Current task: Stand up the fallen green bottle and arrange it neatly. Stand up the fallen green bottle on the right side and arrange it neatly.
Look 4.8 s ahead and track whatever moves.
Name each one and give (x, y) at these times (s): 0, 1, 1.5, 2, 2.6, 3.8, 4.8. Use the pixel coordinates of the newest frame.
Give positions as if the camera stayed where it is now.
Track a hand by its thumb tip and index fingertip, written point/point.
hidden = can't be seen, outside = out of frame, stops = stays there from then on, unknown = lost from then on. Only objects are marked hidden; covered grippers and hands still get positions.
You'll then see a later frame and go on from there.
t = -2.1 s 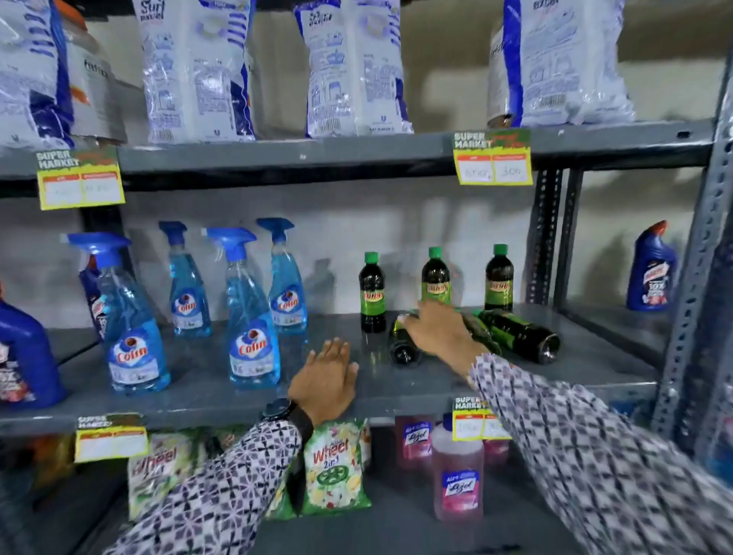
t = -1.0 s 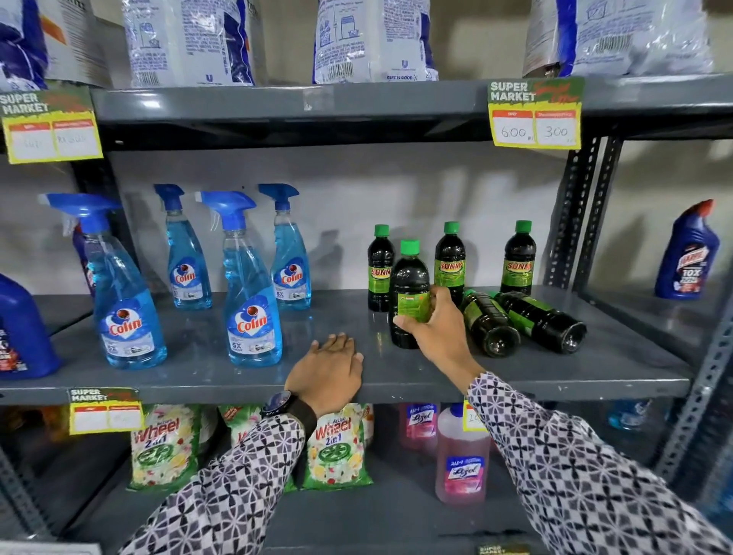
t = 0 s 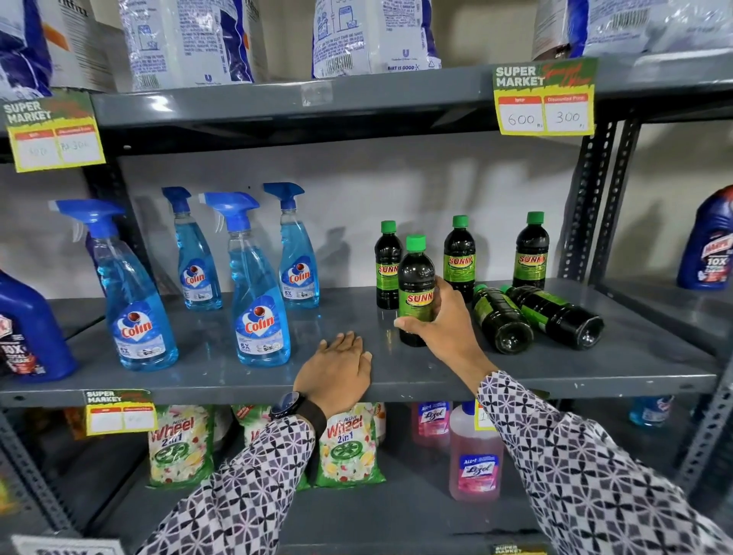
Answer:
dark Sunny bottle with green cap: (417, 293) (413, 315) stops
dark Sunny bottle with green cap: (500, 319) (500, 319) (511, 323) (509, 311) (476, 292) (463, 291) (473, 313)
left hand: (366, 353)/(358, 335) (365, 355)/(358, 338) (382, 350)/(375, 334) stops
right hand: (391, 323)/(423, 280) (394, 358)/(420, 309) (498, 296)/(519, 307) (487, 301)/(509, 299) (449, 317)/(479, 287) (445, 326)/(466, 281) (464, 356)/(479, 314)

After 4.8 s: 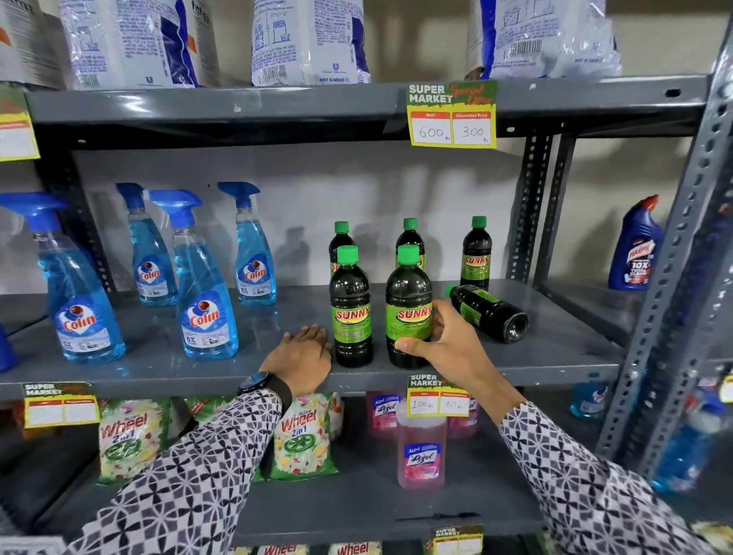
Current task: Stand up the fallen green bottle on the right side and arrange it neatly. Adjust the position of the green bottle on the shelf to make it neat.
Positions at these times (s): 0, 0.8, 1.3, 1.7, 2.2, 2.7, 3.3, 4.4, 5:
dark Sunny bottle with green cap: (350, 310) (350, 310) (350, 310) (350, 310) (350, 310) (350, 310) (350, 310) (337, 309) (328, 311)
dark Sunny bottle with green cap: (488, 312) (481, 316) (479, 263) (471, 286) (474, 285) (472, 285) (487, 305) stops
left hand: (326, 345)/(325, 325) (327, 344)/(326, 325) (328, 343)/(327, 324) (327, 344)/(327, 327) (326, 346)/(328, 326) (327, 343)/(327, 324) (328, 344)/(327, 326) (329, 339)/(324, 302) (320, 352)/(313, 306)
right hand: (396, 348)/(414, 309) (470, 315)/(490, 318) (460, 287)/(487, 268) (458, 306)/(483, 286) (458, 315)/(473, 277) (455, 316)/(481, 283) (468, 343)/(499, 303) (351, 355)/(356, 317) (333, 362)/(345, 325)

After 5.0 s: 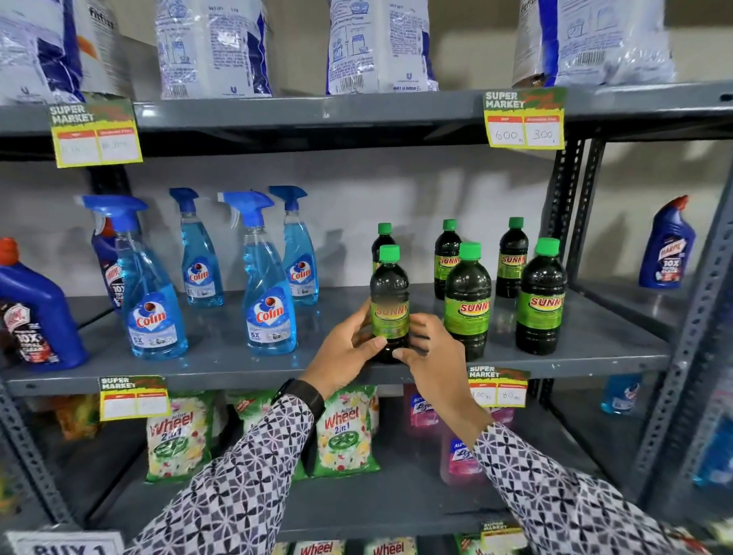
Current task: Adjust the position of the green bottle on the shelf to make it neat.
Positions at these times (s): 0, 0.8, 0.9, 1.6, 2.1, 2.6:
dark Sunny bottle with green cap: (467, 304) (465, 305) (472, 305) (493, 302) stops
dark Sunny bottle with green cap: (541, 300) (541, 300) (541, 300) (541, 300) (542, 299) (577, 294)
left hand: (384, 344)/(373, 302) (462, 326)/(456, 303) (466, 327)/(466, 301) (493, 329)/(476, 299) (559, 335)/(534, 311) (587, 321)/(565, 291)
right hand: (397, 354)/(406, 319) (483, 339)/(484, 315) (488, 338)/(484, 313) (509, 350)/(506, 311) (538, 335)/(553, 295) (578, 331)/(588, 291)

